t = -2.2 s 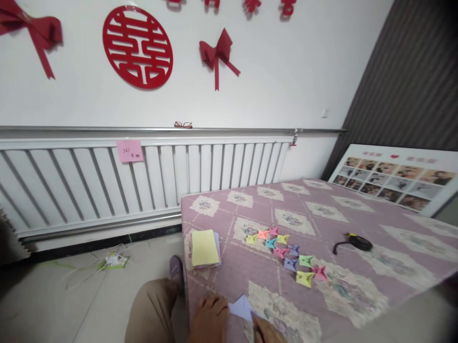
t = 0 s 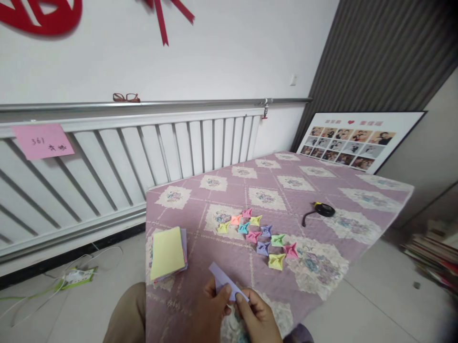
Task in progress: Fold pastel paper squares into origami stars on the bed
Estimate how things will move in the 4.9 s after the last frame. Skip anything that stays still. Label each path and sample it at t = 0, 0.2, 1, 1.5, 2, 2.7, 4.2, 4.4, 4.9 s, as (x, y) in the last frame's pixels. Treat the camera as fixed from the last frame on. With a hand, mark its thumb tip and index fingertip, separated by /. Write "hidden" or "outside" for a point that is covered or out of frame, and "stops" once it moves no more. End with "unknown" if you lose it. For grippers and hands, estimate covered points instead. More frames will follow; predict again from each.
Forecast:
lavender origami paper: (227, 284) (237, 288) (248, 285) (260, 269) (253, 267) (245, 266) (275, 268) (274, 270) (275, 272)
left hand: (233, 284)/(230, 287) (241, 286)/(239, 288) (242, 277)/(241, 280) (273, 275)/(268, 280) (268, 269)/(263, 276) (257, 268)/(259, 273) (288, 271)/(288, 277) (287, 273)/(287, 281) (284, 275)/(286, 286)
right hand: (236, 293)/(233, 308) (247, 284)/(242, 291) (260, 278)/(259, 286) (277, 272)/(273, 280) (273, 272)/(269, 276) (264, 273)/(260, 267) (297, 280)/(290, 283) (298, 282)/(291, 288) (299, 278)/(296, 290)

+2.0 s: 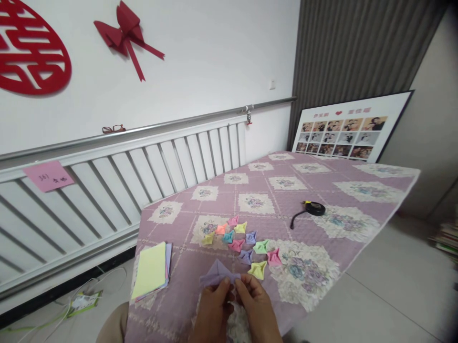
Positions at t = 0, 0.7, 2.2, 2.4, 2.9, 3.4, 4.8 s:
lavender origami paper: (218, 274) (214, 275) (238, 274) (237, 276) (239, 278) (236, 277) (231, 271)
left hand: (231, 276)/(232, 284) (222, 275)/(231, 282) (245, 275)/(254, 283) (245, 278)/(254, 287) (246, 281)/(255, 293) (253, 283)/(253, 290) (246, 281)/(242, 287)
right hand: (235, 278)/(236, 283) (230, 281)/(231, 275) (257, 284)/(253, 289) (256, 286)/(253, 294) (256, 282)/(258, 295) (253, 281)/(258, 285) (250, 283)/(251, 299)

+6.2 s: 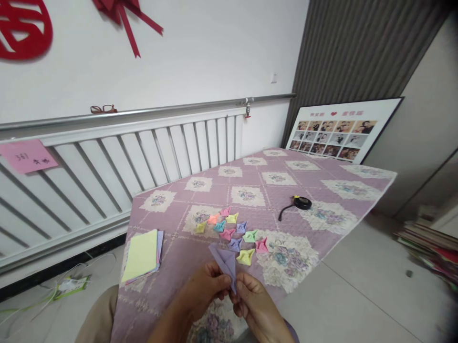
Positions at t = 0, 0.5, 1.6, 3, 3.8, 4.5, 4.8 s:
lavender origami paper: (225, 262) (224, 266) (217, 259) (232, 292) (230, 293) (231, 281) (231, 277)
left hand: (236, 277)/(235, 285) (235, 283)/(237, 290) (232, 270)/(229, 275) (219, 309)/(219, 311) (231, 274)/(227, 281) (228, 273)/(225, 277) (230, 272)/(224, 276)
right hand: (235, 279)/(235, 289) (234, 282)/(233, 292) (227, 273)/(230, 285) (236, 270)/(239, 282) (228, 272)/(235, 276) (229, 275)/(229, 275) (229, 275)/(228, 276)

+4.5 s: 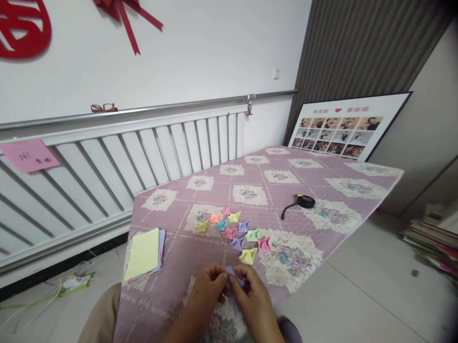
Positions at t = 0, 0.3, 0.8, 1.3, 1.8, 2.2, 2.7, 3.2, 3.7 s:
lavender origami paper: (233, 281) (233, 277) (232, 276) (231, 274) stops

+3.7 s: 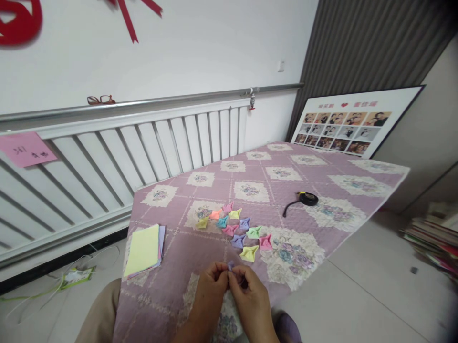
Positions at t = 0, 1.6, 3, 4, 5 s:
lavender origami paper: (230, 271) (237, 291) (231, 283) (234, 295) (235, 295)
left hand: (231, 273)/(231, 271) (235, 276)/(231, 277) (230, 266)/(230, 282) (232, 274)/(229, 290) (237, 276)/(231, 288)
right hand: (231, 272)/(229, 277) (232, 271)/(238, 282) stops

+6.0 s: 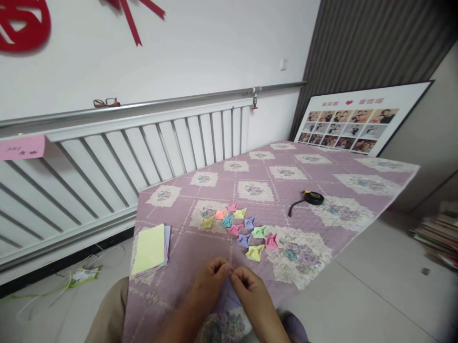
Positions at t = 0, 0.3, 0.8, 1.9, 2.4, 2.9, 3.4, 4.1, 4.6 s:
lavender origami paper: (230, 293) (216, 284) (184, 303) (170, 303) (170, 305) (169, 319) (164, 319) (157, 327) (162, 327)
left hand: (229, 266)/(229, 272) (213, 285)/(210, 290) (180, 290)/(177, 297) (169, 283)/(171, 295) (169, 285)/(170, 297) (169, 291)/(172, 303) (168, 289)/(170, 302) (162, 289)/(167, 303) (163, 291)/(169, 305)
right hand: (230, 273)/(236, 285) (223, 272)/(225, 285) (192, 296)/(198, 304) (166, 318)/(171, 310) (168, 318)/(173, 308) (162, 319)/(173, 323) (153, 319)/(170, 327) (154, 317)/(163, 327) (160, 319)/(171, 327)

